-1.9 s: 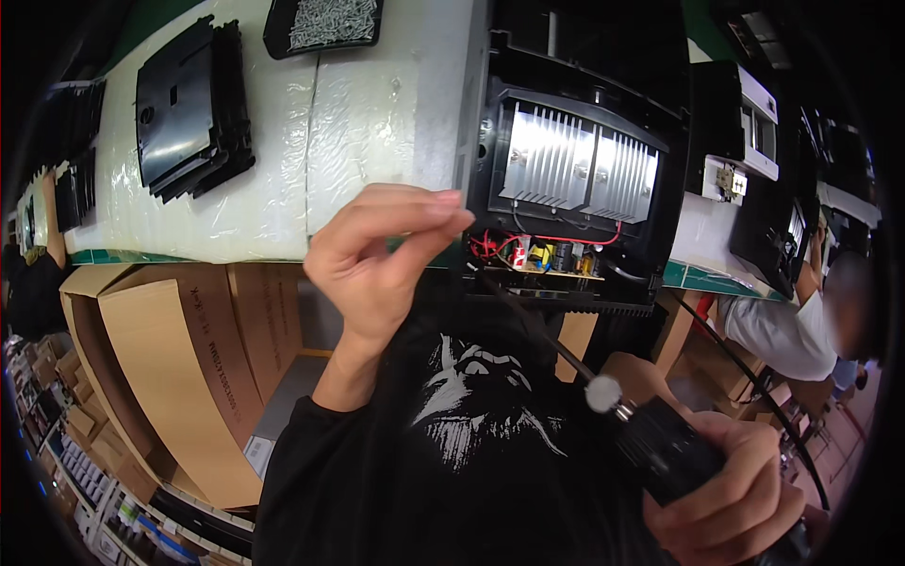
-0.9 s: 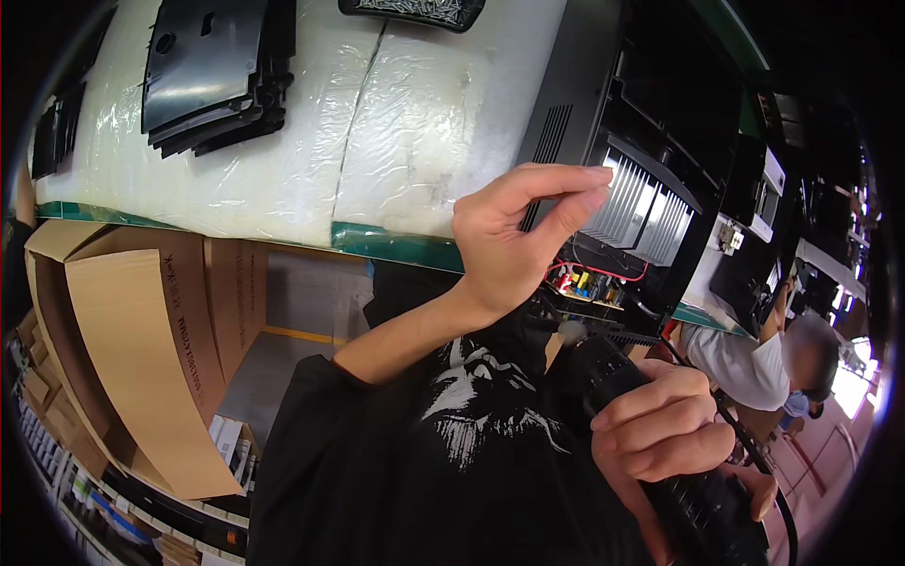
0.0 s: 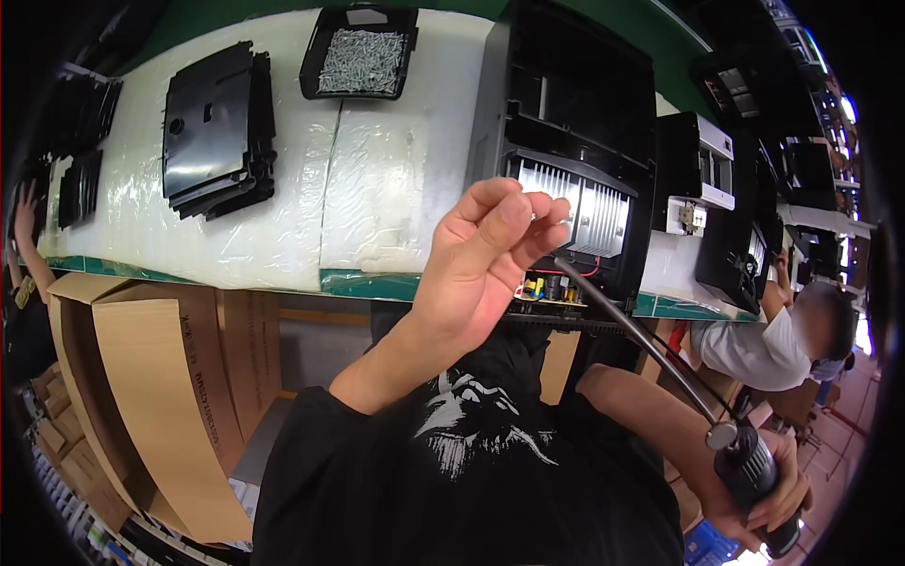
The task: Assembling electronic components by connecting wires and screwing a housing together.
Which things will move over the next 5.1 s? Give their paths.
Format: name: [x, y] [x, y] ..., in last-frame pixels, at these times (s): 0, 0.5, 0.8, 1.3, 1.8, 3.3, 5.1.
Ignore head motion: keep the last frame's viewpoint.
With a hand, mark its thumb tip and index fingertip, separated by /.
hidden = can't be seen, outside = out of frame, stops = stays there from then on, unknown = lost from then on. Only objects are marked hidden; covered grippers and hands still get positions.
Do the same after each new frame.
black electric screwdriver: [747, 470] [730, 459] [730, 454] [804, 301] [790, 224] [737, 182] [734, 170]
small silver screw: [533, 215] [595, 230] hidden hidden hidden hidden hidden
left hand: [501, 205]/[513, 189] [554, 213]/[575, 193] [592, 229]/[597, 191] [552, 253]/[572, 234] [545, 281]/[556, 268] [544, 307]/[554, 285] [547, 296]/[554, 278]

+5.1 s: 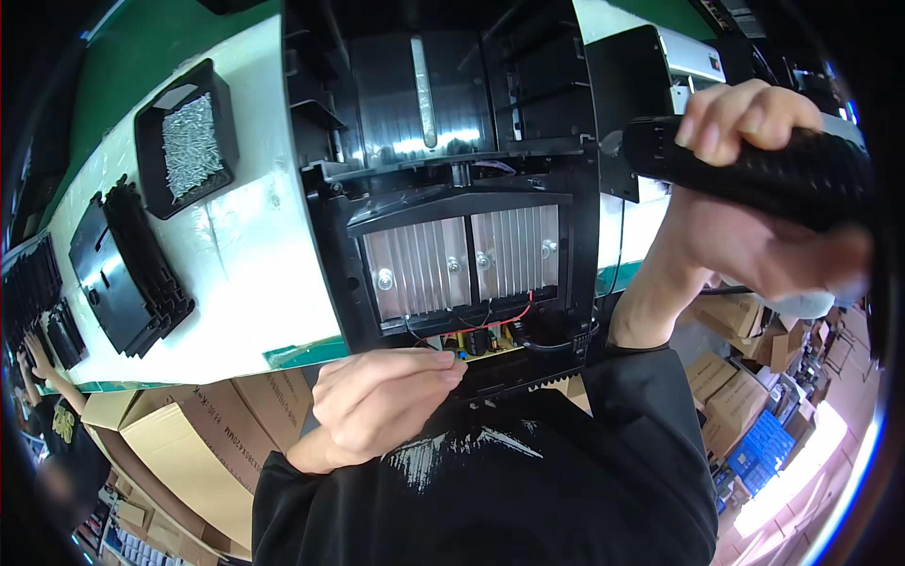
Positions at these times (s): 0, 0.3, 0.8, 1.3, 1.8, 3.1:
black plastic housing with heat sinks: [452, 177] [452, 177] [452, 177] [452, 177] [452, 177] [452, 283]
black electric screwdriver: [735, 163] [805, 243] [725, 470] [725, 463] [720, 465] [834, 337]
small silver screw: hidden hidden [494, 386] [491, 412] [484, 409] [511, 186]
left hand: [457, 373]/[450, 368] [441, 351]/[440, 347] [474, 404]/[466, 394] [476, 405]/[476, 399] [473, 395]/[482, 374] [277, 314]/[359, 214]

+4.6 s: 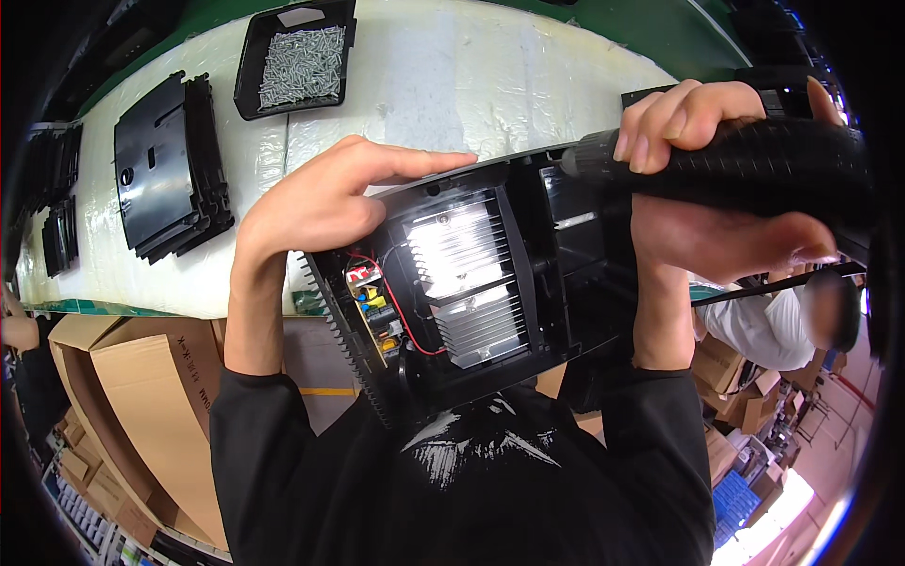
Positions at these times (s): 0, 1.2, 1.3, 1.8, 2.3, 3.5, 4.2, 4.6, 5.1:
black plastic housing with heat sinks: [502, 272] [517, 248] [518, 234] [545, 144] [561, 141] stops
black electric screwdriver: [714, 163] [775, 423] [760, 430] [736, 447] [742, 404] [741, 409] [744, 443] [736, 442] [748, 443]
left hand: [364, 214]/[468, 165] [458, 100]/[545, 132] [517, 89]/[566, 126] [621, 70]/[628, 100] [311, 47]/[321, 27] [322, 57]/[317, 54] [572, 296]/[611, 289] [571, 302]/[604, 291] [623, 350]/[637, 331]
right hand: [813, 365]/[701, 124] [775, 505]/[803, 447] [766, 503]/[794, 450] [740, 519]/[777, 465] [758, 465]/[786, 406] [766, 469]/[763, 435] [757, 503]/[753, 487] [757, 512]/[760, 484] [759, 512]/[770, 488]

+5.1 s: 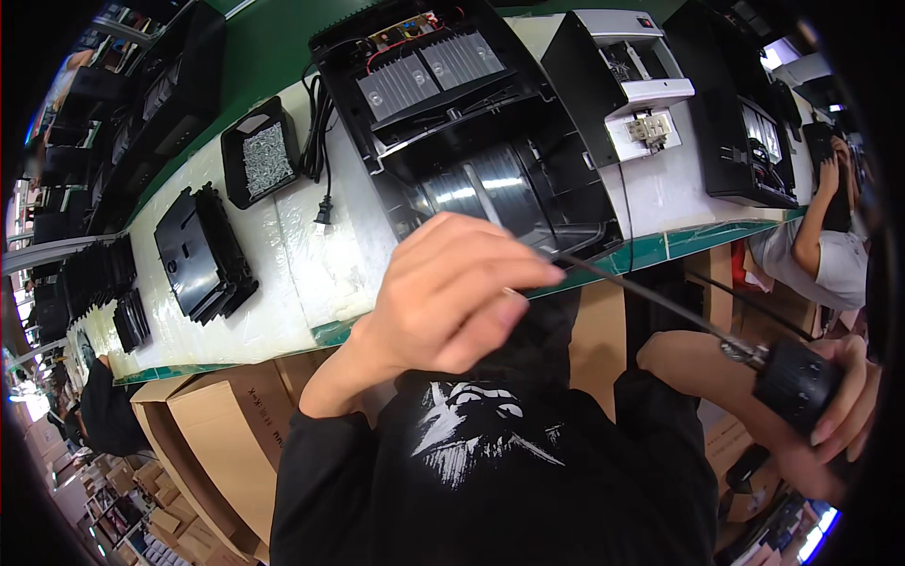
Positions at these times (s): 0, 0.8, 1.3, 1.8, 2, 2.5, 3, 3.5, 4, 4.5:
black electric screwdriver: [806, 392] [762, 271] [732, 262] [726, 247] [726, 258] [829, 397] [822, 365] [824, 380] [801, 398] [660, 406]
small silver screw: hidden hidden [480, 267] [490, 270] [491, 264] [526, 263] [526, 263] [538, 274] [491, 289] hidden
left hand: [525, 308]/[545, 284] [483, 263]/[493, 263] [487, 267]/[495, 266] [492, 269]/[498, 266] [493, 263]/[501, 260] [515, 265]/[533, 240] [521, 273]/[539, 246] [536, 284]/[551, 255] [425, 244]/[470, 229] [445, 248]/[432, 269]

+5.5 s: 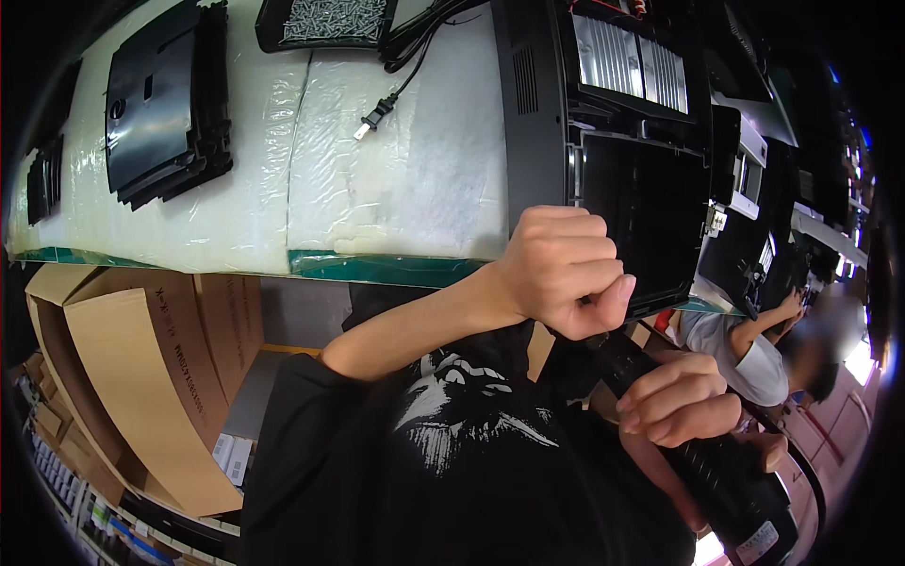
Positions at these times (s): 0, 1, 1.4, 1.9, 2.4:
black plastic housing with heat sinks: [622, 141] [594, 148] [594, 148] [596, 138] [734, 111]
black electric screwdriver: [672, 417] [727, 307] [675, 262] [700, 231] [802, 324]
left hand: [614, 268]/[579, 276] [429, 58]/[446, 32] [455, 26]/outside [490, 132]/[453, 51] [538, 31]/[549, 16]
right hand: [681, 518]/[700, 433] [714, 299]/[738, 299] [660, 263]/[685, 263] [680, 254]/[687, 247] [803, 274]/[818, 201]

